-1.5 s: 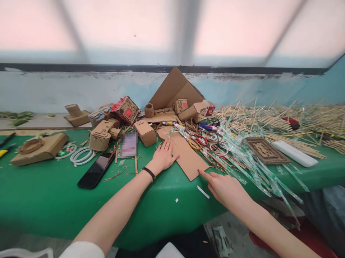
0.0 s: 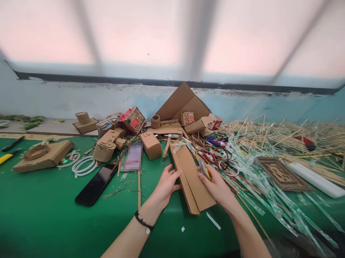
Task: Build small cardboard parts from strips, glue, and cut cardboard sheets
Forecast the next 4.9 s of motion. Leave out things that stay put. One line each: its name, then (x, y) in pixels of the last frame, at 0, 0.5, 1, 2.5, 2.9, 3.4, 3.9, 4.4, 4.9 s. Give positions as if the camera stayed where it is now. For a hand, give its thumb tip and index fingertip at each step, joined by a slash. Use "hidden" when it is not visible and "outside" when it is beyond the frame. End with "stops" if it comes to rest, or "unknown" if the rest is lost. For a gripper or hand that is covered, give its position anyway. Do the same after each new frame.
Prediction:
long creased cardboard strip: (182, 179) (167, 173) (148, 162) (140, 136) (141, 136) (140, 133) (133, 135) (142, 135) (128, 153)
wider plain cardboard strip: (195, 176) (206, 165) (211, 151) (186, 145) stops
yellow utility knife: (204, 171) (219, 161) (222, 152) (170, 149) stops
scissors with red and yellow handles: (205, 154) (205, 154) (205, 154) (205, 154) (205, 154) (207, 141) (196, 139) (191, 136) (182, 144)
left hand: (182, 168)/(175, 164) (175, 163)/(174, 161) (154, 155)/(154, 153) (146, 134)/(149, 138) (150, 136)/(150, 142) (142, 134)/(145, 136) (139, 134)/(140, 135) (144, 135)/(145, 138) (161, 143)/(166, 150)
right hand: (199, 172)/(197, 171) (213, 164)/(212, 164) (218, 157)/(216, 156) (191, 144)/(191, 143) (200, 156)/(205, 156) (200, 141)/(205, 140) (197, 130)/(189, 140) (188, 134)/(187, 139) (175, 145)/(179, 146)

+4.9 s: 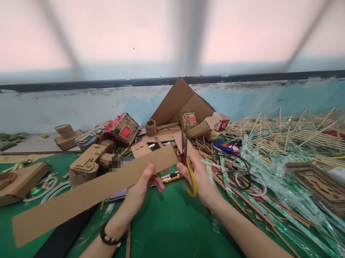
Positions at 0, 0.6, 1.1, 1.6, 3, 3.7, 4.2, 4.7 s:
long creased cardboard strip: (102, 187) (94, 190) (93, 192) (92, 191) (100, 188) (132, 139) (128, 77) (153, 83)
scissors with red and yellow handles: (185, 159) (175, 169) (176, 170) (175, 169) (185, 163) (183, 165) (175, 169) (178, 170)
left hand: (154, 163)/(163, 171) (140, 157)/(149, 166) (142, 158)/(150, 175) (143, 157)/(151, 162) (151, 163)/(159, 169) (159, 161)/(154, 155) (150, 117)/(146, 119) (166, 125)/(161, 125)
right hand: (175, 165)/(180, 163) (166, 178)/(171, 176) (167, 174)/(176, 180) (167, 174)/(180, 183) (178, 161)/(181, 175) (168, 171)/(175, 175) (170, 180)/(167, 173) (174, 177)/(167, 175)

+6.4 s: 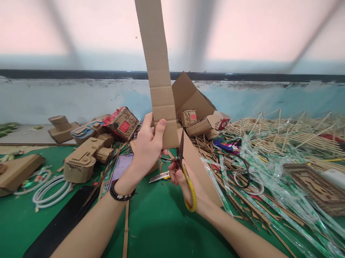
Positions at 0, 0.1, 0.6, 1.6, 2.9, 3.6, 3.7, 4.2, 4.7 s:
long creased cardboard strip: (158, 72) (159, 70) (157, 76) (158, 77) (155, 76) (157, 76) (157, 76) (157, 73) (169, 81)
scissors with red and yellow handles: (181, 167) (181, 167) (181, 167) (190, 157) (183, 164) (184, 164) (184, 164) (184, 164) (186, 164)
left hand: (170, 118)/(164, 120) (170, 119)/(165, 119) (170, 120)/(165, 120) (172, 123)/(167, 125) (168, 118)/(165, 121) (170, 119)/(166, 119) (170, 120)/(167, 120) (171, 122)/(168, 123) (176, 127)/(174, 129)
right hand: (176, 169)/(169, 169) (176, 169)/(169, 169) (174, 169)/(170, 170) (183, 160)/(177, 164) (177, 168)/(170, 170) (176, 166)/(177, 173) (175, 166)/(178, 174) (175, 166)/(178, 178) (177, 165)/(176, 175)

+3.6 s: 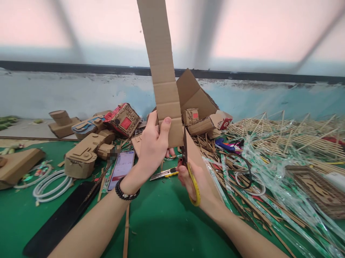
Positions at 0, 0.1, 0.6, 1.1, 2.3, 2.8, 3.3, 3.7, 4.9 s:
long creased cardboard strip: (163, 70) (163, 70) (164, 67) (176, 76) (183, 88) (162, 96) (113, 72) (166, 102) (178, 119)
scissors with red and yellow handles: (187, 162) (186, 162) (186, 162) (189, 163) (193, 160) (184, 166) (181, 166) (205, 149) (200, 149)
left hand: (175, 116)/(170, 116) (175, 116)/(171, 117) (176, 118)/(172, 120) (181, 125)/(178, 127) (186, 133)/(182, 135) (174, 118)/(174, 117) (131, 85)/(136, 100) (175, 114)/(173, 120) (183, 119)/(180, 124)
right hand: (178, 164)/(179, 172) (177, 164)/(180, 173) (178, 164)/(180, 176) (180, 163)/(178, 174) (183, 161)/(178, 171) (172, 166)/(178, 177) (170, 167)/(176, 175) (201, 146)/(192, 159) (189, 152)/(193, 152)

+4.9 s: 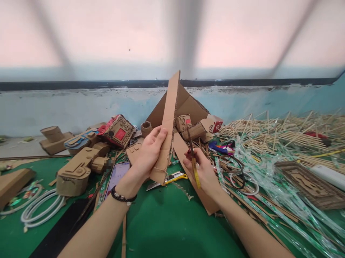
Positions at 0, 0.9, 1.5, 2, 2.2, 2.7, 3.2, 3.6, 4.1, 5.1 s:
long creased cardboard strip: (168, 129) (185, 138) (165, 134) (146, 93) (117, 85) (115, 128) (148, 117) (181, 163) (175, 162) (178, 147)
scissors with red and yellow handles: (192, 156) (193, 155) (193, 154) (187, 160) (185, 157) (190, 152) (194, 154) (208, 146) (194, 153) (202, 162)
left hand: (172, 129)/(170, 133) (185, 141)/(181, 137) (170, 127)/(169, 136) (168, 130)/(161, 120) (166, 134)/(162, 124) (173, 146)/(167, 140) (169, 134)/(162, 121) (189, 153)/(187, 149) (187, 167)/(179, 150) (179, 162)/(182, 160)

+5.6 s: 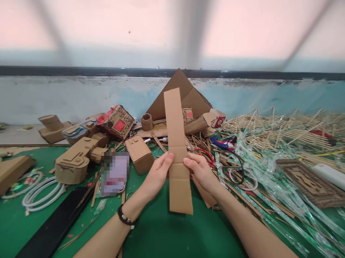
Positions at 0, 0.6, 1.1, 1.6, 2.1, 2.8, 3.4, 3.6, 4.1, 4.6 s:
long creased cardboard strip: (177, 150) (175, 157) (174, 163) (177, 169) (177, 175) (174, 181) (170, 182) (175, 187) (172, 192) (176, 194)
left hand: (177, 154)/(183, 156) (178, 156)/(181, 163) (175, 154)/(179, 163) (177, 155)/(181, 162) (176, 155)/(181, 162) (175, 154)/(178, 160) (177, 154)/(177, 161) (179, 157)/(181, 159) (178, 156)/(179, 161) (177, 155)/(180, 158)
right hand: (181, 157)/(185, 168) (178, 160)/(178, 169) (176, 160)/(180, 171) (176, 160)/(177, 168) (176, 161)/(175, 167) (176, 159)/(180, 169) (175, 159)/(176, 167) (177, 160)/(178, 167) (178, 160)/(181, 169) (178, 159)/(177, 166)

